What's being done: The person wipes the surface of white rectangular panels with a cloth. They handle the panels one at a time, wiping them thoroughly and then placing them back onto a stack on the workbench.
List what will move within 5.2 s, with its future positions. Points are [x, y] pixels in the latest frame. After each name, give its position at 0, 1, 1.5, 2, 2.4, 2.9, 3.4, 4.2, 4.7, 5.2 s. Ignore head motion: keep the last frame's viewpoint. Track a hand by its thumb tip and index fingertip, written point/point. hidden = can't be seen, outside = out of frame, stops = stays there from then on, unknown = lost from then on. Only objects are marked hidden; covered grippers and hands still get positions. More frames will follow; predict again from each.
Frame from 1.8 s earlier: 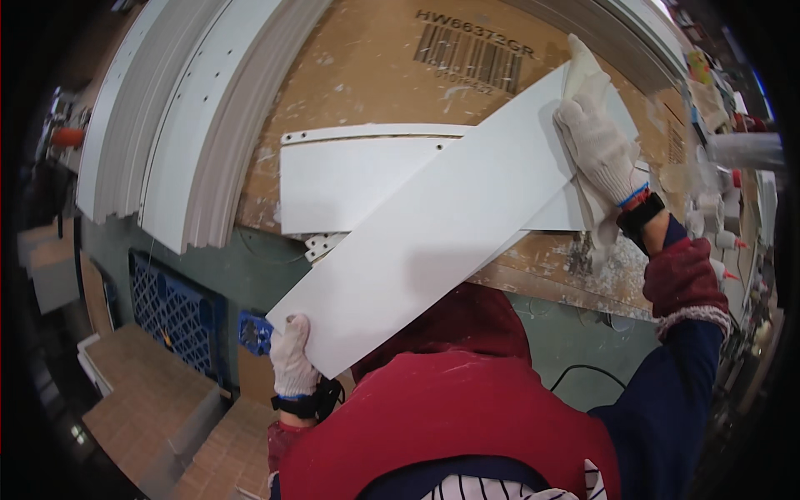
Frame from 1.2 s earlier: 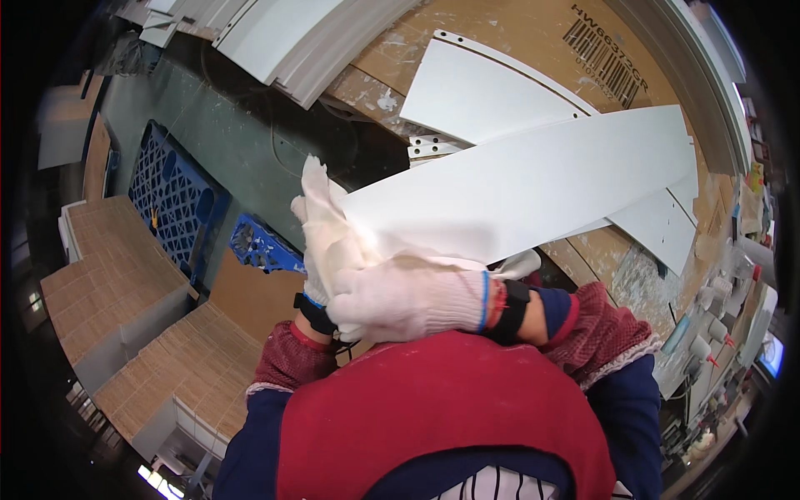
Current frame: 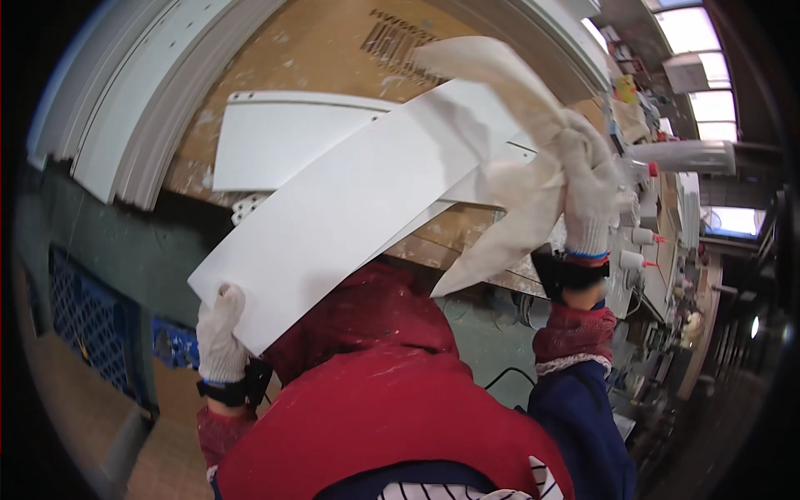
cream wiping cloth: [531, 156] [576, 137] stops
white rectangular panel: [356, 206] [349, 182] [352, 192] [346, 197] [351, 198] [358, 196] [361, 202] [352, 204] [338, 213] [340, 217]
small metal scraper blade: hidden [491, 230] [470, 247] [393, 160] [545, 123] [504, 82] [521, 72] hidden hidden [461, 235]
left hand: [222, 288]/[235, 273] [184, 311]/[192, 297] [194, 316]/[199, 306] [189, 318]/[195, 308] [188, 320]/[190, 308] [193, 321]/[196, 316] [201, 314]/[205, 303] [176, 292]/[230, 249] [181, 277]/[241, 239] [238, 290]/[228, 264]
right hand: [564, 138]/[561, 121] [480, 237]/[503, 230] [477, 256]/[481, 257] [423, 183]/[418, 169] [541, 131]/[540, 127] [515, 99]/[511, 91] [526, 78]/[529, 79] [237, 324]/[224, 317] [262, 343]/[243, 341] [467, 239]/[459, 234]

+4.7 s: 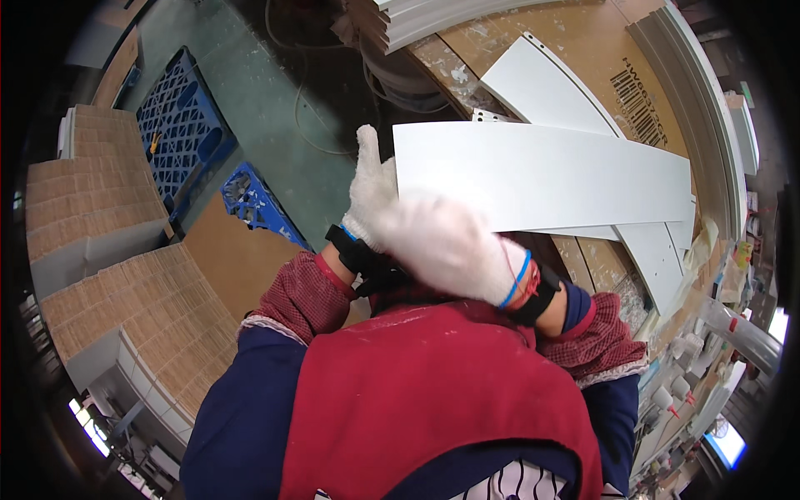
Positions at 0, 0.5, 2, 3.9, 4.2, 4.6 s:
white rectangular panel: [550, 179] [560, 182] [599, 197] outside outside outside
small metal scraper blade: hidden [608, 264] [547, 278] [570, 244] [570, 246] [581, 254]
left hand: [365, 128]/[446, 140] [418, 177]/[442, 147] [494, 210]/[531, 199] outside outside outside
right hand: [416, 235]/[399, 221] [612, 269]/[606, 262] [548, 299]/[553, 281] [575, 260]/[569, 250] [573, 261]/[569, 253] [583, 269]/[578, 261]

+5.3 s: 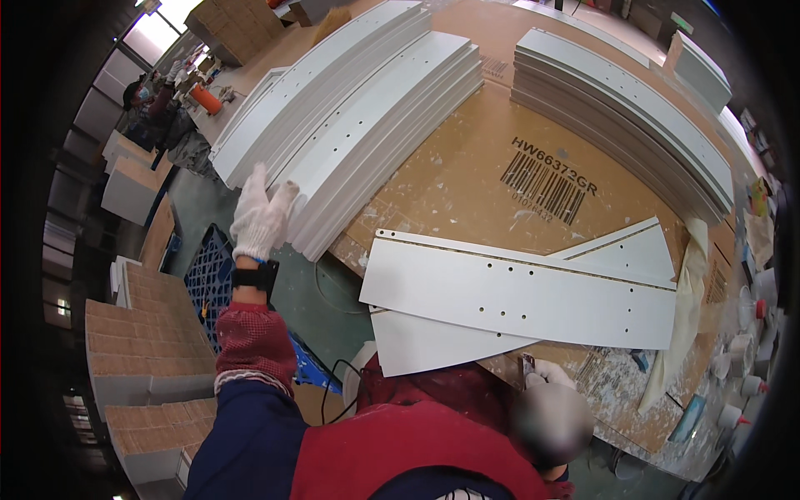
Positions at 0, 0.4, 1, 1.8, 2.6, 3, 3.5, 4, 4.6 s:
white rectangular panel: [519, 294] [519, 294] [527, 298] [508, 304] [492, 293] [504, 292] [508, 308] [498, 307] [478, 313]
small metal scraper blade: [528, 365] [520, 368] [626, 330] hidden [521, 253] [664, 216] [534, 245] [486, 264] [422, 287]
left hand: [298, 182]/[271, 168] [302, 185]/[271, 179] [390, 269]/[378, 237] [316, 329]/[327, 320] [340, 340]/[346, 336] [349, 339]/[354, 335] [372, 354]/[356, 321] [311, 322]/[380, 316] [370, 346]/[391, 333]
right hand: [532, 381]/[529, 373] [531, 379]/[527, 373] [616, 342]/[615, 335] [433, 349]/[437, 344] [541, 266]/[533, 254] [666, 227]/[670, 226] [559, 262]/[558, 255] [445, 323]/[446, 315] [457, 291]/[463, 280]

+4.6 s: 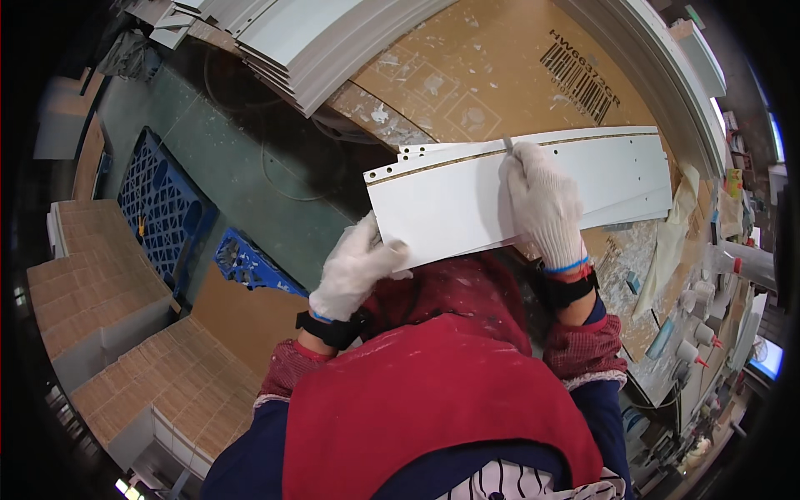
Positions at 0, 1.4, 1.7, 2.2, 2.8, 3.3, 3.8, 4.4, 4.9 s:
white rectangular panel: [500, 194] [530, 192] [529, 187] [522, 187] [520, 189] [512, 195] [510, 200] stops
small metal scraper blade: [509, 146] [616, 289] [605, 269] [605, 279] stops
small blue putty applicator: [632, 282] [632, 282] [632, 282] [627, 284] [665, 248] [670, 160] stops
left hand: [395, 228]/[404, 212] [363, 256]/[360, 225] [348, 226]/[351, 218] [346, 210]/[346, 210] [342, 206]/[341, 207] [337, 211]/[333, 213] [332, 213]/[328, 216] [333, 210]/[329, 208] [335, 215]/[329, 215]
right hand: [508, 163]/[510, 152] [604, 299]/[603, 295] [597, 282]/[601, 274] [626, 294]/[644, 277] [662, 258]/[664, 245] [672, 165]/[678, 146] [668, 162]/[671, 143] [667, 163]/[668, 146] [666, 164]/[666, 149]

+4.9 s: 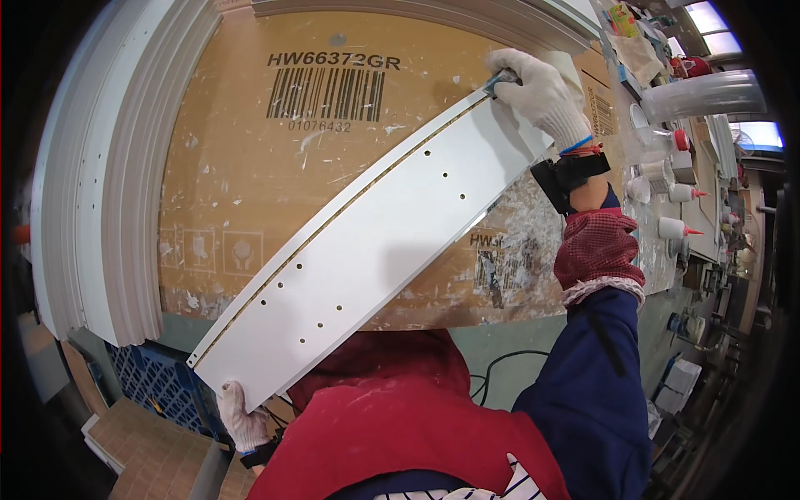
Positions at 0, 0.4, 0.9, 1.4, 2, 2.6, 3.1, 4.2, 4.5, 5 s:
white rectangular panel: [365, 244] [360, 232] [336, 219] [320, 218] [326, 205] [334, 209] [353, 214] [361, 238] [359, 239] [284, 325]
small blue putty applicator: [499, 81] [570, 132] [660, 215] [659, 209] [658, 202] [639, 239] [577, 119] [498, 83] [497, 78] [176, 346]
left hand: [231, 381]/[231, 376] [221, 376]/[223, 370] [210, 367]/[213, 353] [200, 375]/[205, 366] [202, 375]/[209, 367] [207, 371]/[210, 361] [217, 371]/[220, 363] [226, 374]/[230, 372] [231, 374]/[231, 365] [231, 368]/[244, 355]
right hand: [504, 82]/[495, 61] [573, 139]/[573, 116] [658, 207]/[663, 198] [638, 188]/[643, 174] [665, 205]/[669, 200] [645, 234]/[651, 227] [582, 118]/[581, 98] [499, 68]/[502, 53] [502, 65]/[503, 47] [187, 329]/[171, 316]

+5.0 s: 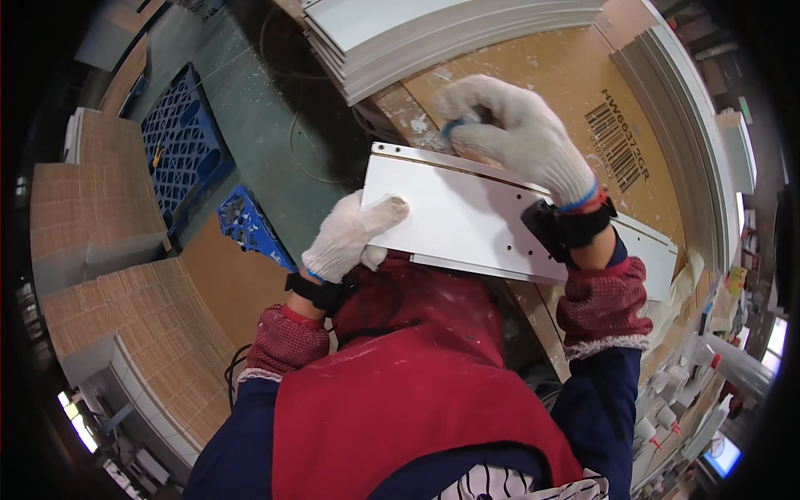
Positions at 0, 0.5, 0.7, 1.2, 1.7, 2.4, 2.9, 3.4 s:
white rectangular panel: [494, 225] [463, 222] [463, 226] [465, 229] [456, 231] [456, 226] [446, 233] [447, 235]
small blue putty applicator: [452, 129] [377, 131] [377, 131] [379, 144] [380, 143] [380, 143] [370, 177] [373, 174]
left hand: [403, 198]/[404, 204] [415, 220]/[423, 218] [417, 220]/[424, 218] [416, 219]/[424, 220] [414, 221]/[420, 222] [418, 221]/[424, 223] [407, 230]/[416, 232] [408, 235]/[414, 236]
right hand: [464, 135]/[453, 111] [383, 135]/[357, 115] [385, 136]/[360, 119] [382, 144]/[355, 130] [373, 151]/[342, 142] [392, 150]/[362, 128] [376, 180]/[343, 168] [380, 175]/[349, 164]

